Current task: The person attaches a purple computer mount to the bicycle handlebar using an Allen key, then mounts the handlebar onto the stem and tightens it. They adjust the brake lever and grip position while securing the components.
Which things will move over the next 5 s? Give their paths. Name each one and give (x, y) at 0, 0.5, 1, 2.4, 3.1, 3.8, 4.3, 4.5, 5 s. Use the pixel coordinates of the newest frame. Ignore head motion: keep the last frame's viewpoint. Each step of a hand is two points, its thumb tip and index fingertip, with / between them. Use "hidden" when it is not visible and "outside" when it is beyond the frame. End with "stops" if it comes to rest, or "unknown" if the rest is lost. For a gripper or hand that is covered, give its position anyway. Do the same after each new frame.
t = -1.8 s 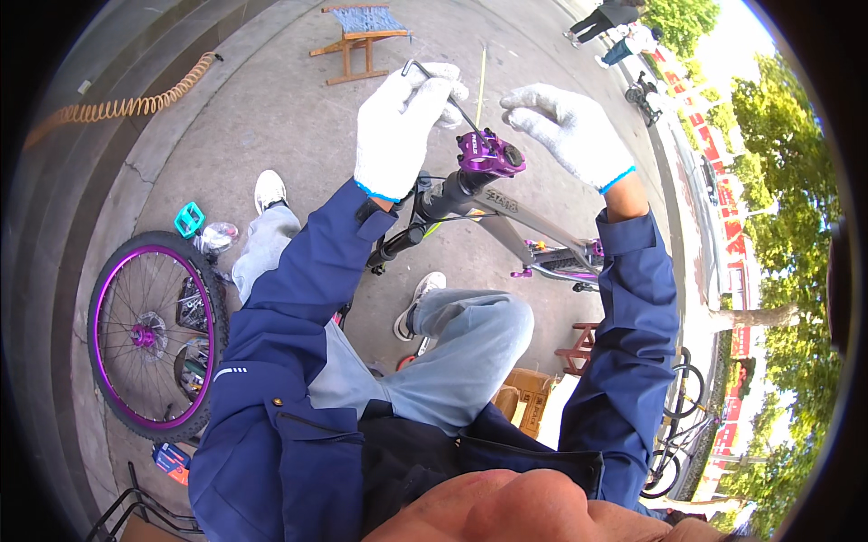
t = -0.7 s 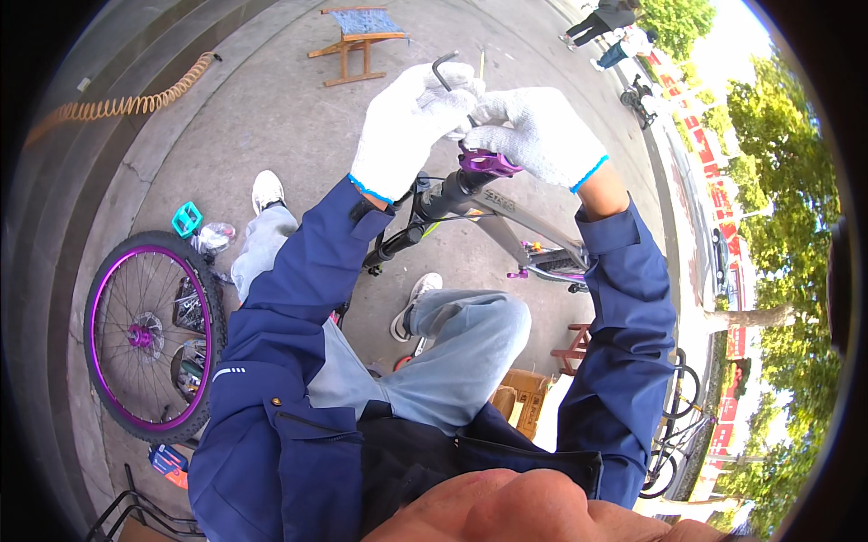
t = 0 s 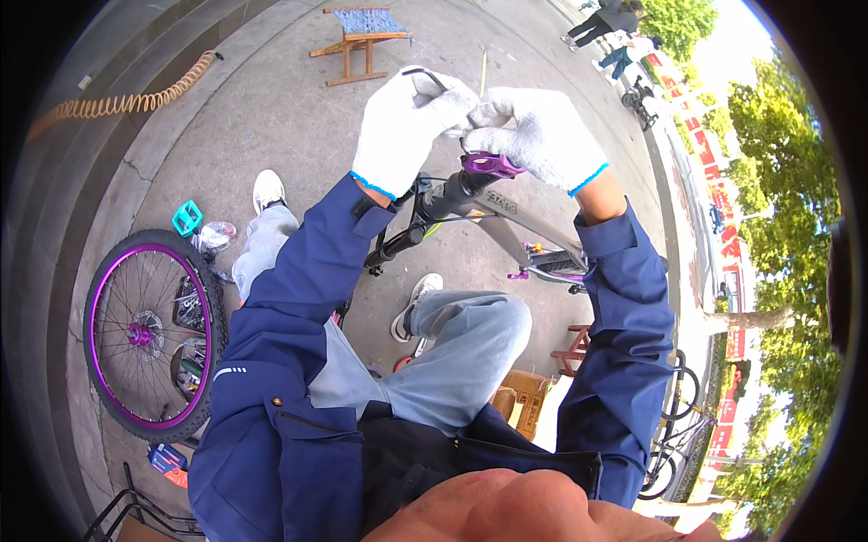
metal Allen key: (442, 89) (454, 92) (452, 97) (445, 82) (427, 100) (425, 97) (421, 91) (417, 92) (428, 88)
left hand: (455, 94)/(464, 85) (456, 94)/(465, 89) (444, 90)/(461, 77) (428, 63)/(447, 51) (426, 81)/(425, 83) (424, 84)/(431, 73) stops
right hand: (473, 142)/(474, 116) (474, 142)/(477, 116) (483, 154)/(484, 128) (488, 153)/(489, 132) (458, 129)/(467, 106) (439, 129)/(449, 107) (438, 128)/(438, 106) (444, 126)/(444, 107) (445, 135)/(454, 122)

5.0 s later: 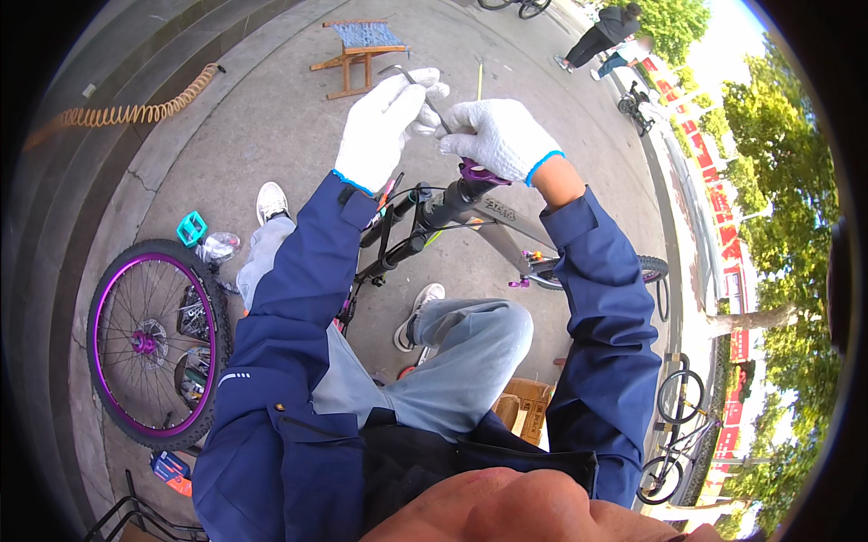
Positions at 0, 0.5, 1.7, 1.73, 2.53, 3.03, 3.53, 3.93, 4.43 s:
metal Allen key: (426, 99) (427, 111) (421, 126) (421, 125) (428, 123) (430, 126) (434, 125) (429, 123) (426, 125)
left hand: (422, 93)/(430, 90) (416, 94)/(421, 85) (406, 104)/(420, 93) (408, 105)/(421, 93) (416, 111)/(433, 100) (422, 112)/(432, 94) (427, 116)/(436, 113) (423, 114)/(431, 105) (421, 114)/(431, 102)
right hand: (443, 144)/(452, 132) (445, 148)/(450, 138) (439, 126)/(459, 153) (439, 126)/(460, 154) (479, 174)/(471, 140) stops

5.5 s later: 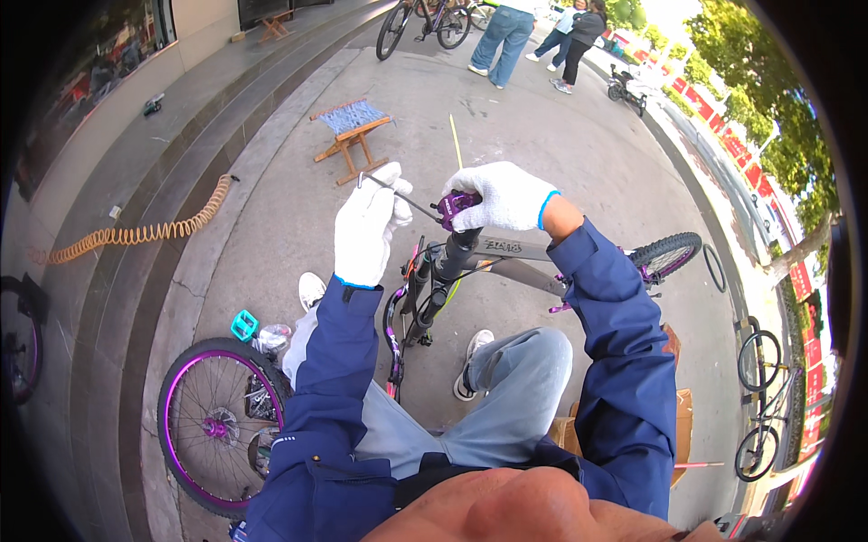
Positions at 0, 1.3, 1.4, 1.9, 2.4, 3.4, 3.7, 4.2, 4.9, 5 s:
metal Allen key: (401, 196) (394, 198) (393, 193) (392, 199) (396, 184) (388, 181) (412, 222) (400, 262) (452, 311) (459, 324)
purple stem faceplate: (449, 210) (441, 205) (443, 205) (443, 206) (443, 208) (433, 205) (458, 249) (466, 277) (462, 327) (459, 327)
left hand: (384, 195)/(392, 171) (378, 193)/(383, 179) (377, 191)/(383, 174) (379, 187)/(381, 182) (381, 177)/(381, 161) (392, 171)/(401, 155) (444, 229)/(443, 205) (421, 267)/(420, 248) (460, 340)/(452, 307) (475, 350)/(469, 316)
right hand: (456, 224)/(451, 196) (446, 225)/(442, 194) (446, 224)/(442, 191) (448, 222)/(441, 190) (448, 223)/(441, 191) (437, 224)/(430, 187) (453, 271)/(455, 227) (471, 296)/(472, 259) (464, 312)/(461, 290) (459, 326)/(454, 314)

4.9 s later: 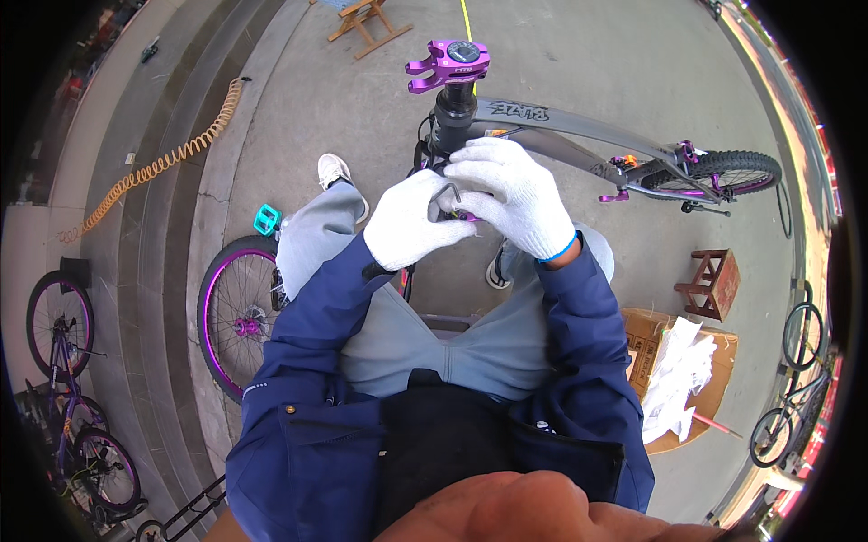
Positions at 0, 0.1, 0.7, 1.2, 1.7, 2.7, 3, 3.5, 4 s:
metal Allen key: (456, 194) (458, 213) (485, 201) hidden hidden hidden (534, 270) (502, 389) (553, 406)
purple stem faceplate: (467, 215) (463, 215) (443, 213) (453, 220) (529, 156) (566, 137) (510, 259) (447, 409) (504, 422)
black handlebar with colorful grips: (408, 278) (408, 278) (408, 278) (408, 278) (412, 219) (333, 131) (368, 133) (375, 153) (399, 82)
left hand: (464, 231)/(457, 189) (480, 246)/(477, 202) (440, 240)/(433, 200) (438, 241)/(437, 197) (410, 175)/(411, 194) (263, 72)/(327, 62) (375, 79)/(379, 103) (406, 73)/(386, 100) (404, 20)/(428, 25)
right hand: (462, 199)/(455, 170) (457, 216)/(448, 201) (473, 242)/(465, 192) (474, 239)/(469, 197) (532, 184)/(539, 146) (571, 162)/(571, 134) (535, 291)/(498, 239) (469, 443)/(443, 378) (494, 466)/(490, 377)

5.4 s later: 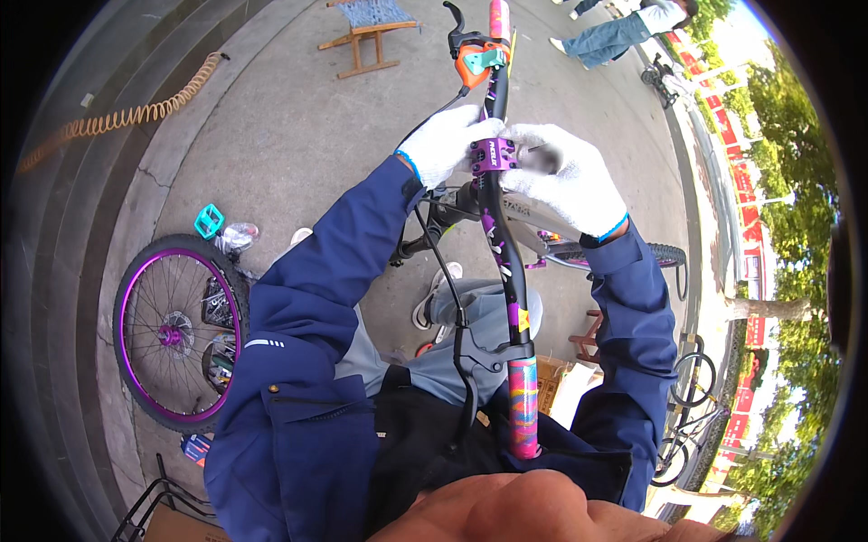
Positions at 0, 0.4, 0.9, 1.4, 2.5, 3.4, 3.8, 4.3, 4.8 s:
metal Allen key: hidden hidden (536, 138) (507, 104) (467, 93) (453, 101) (452, 102) (448, 100) (448, 107)
left hand: (498, 122)/(497, 132) (498, 122)/(497, 133) (499, 128)/(495, 138) (497, 126)/(500, 134) (484, 137)/(490, 128) (493, 131)/(502, 120) (491, 123)/(493, 111) (486, 131)/(486, 116) (491, 126)/(493, 113)
right hand: (506, 180)/(510, 135) (497, 184)/(504, 143) (523, 154)/(523, 135) (493, 74)/(489, 68) (447, 107)/(456, 89) (456, 119)/(448, 95) (448, 130)/(454, 106) (452, 129)/(441, 107) (453, 139)/(459, 116)

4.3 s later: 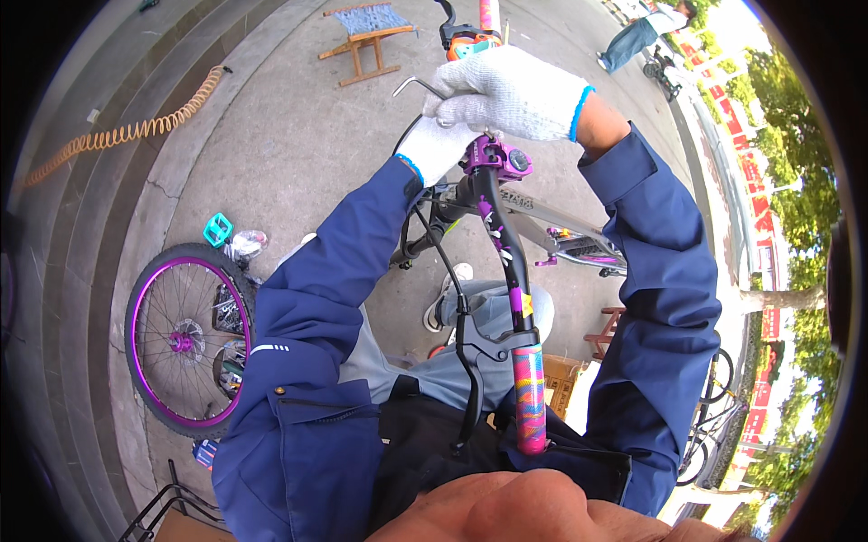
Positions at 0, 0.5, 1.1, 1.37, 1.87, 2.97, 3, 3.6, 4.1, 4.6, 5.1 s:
metal Allen key: (437, 92) (436, 98) (444, 95) (442, 100) (456, 98) (444, 109) (444, 109) (439, 114) (449, 107) (446, 103) (435, 105)
left hand: (483, 124)/(482, 110) (486, 119)/(488, 106) (481, 123)/(489, 106) (485, 115)/(488, 98) (486, 108)/(493, 97) (469, 102)/(482, 94) (467, 100)/(481, 92) (472, 101)/(485, 94) (467, 101)/(478, 92) (472, 100)/(482, 89) (484, 89)/(502, 92)
right hand: (442, 120)/(431, 100) (442, 129)/(448, 107) (454, 104)/(454, 85) (449, 122)/(448, 99) (451, 101)/(443, 82) (453, 124)/(452, 102) (454, 118)/(455, 99) (448, 140)/(447, 118) (470, 115)/(465, 97) (437, 121)/(444, 99) (452, 130)/(446, 112)

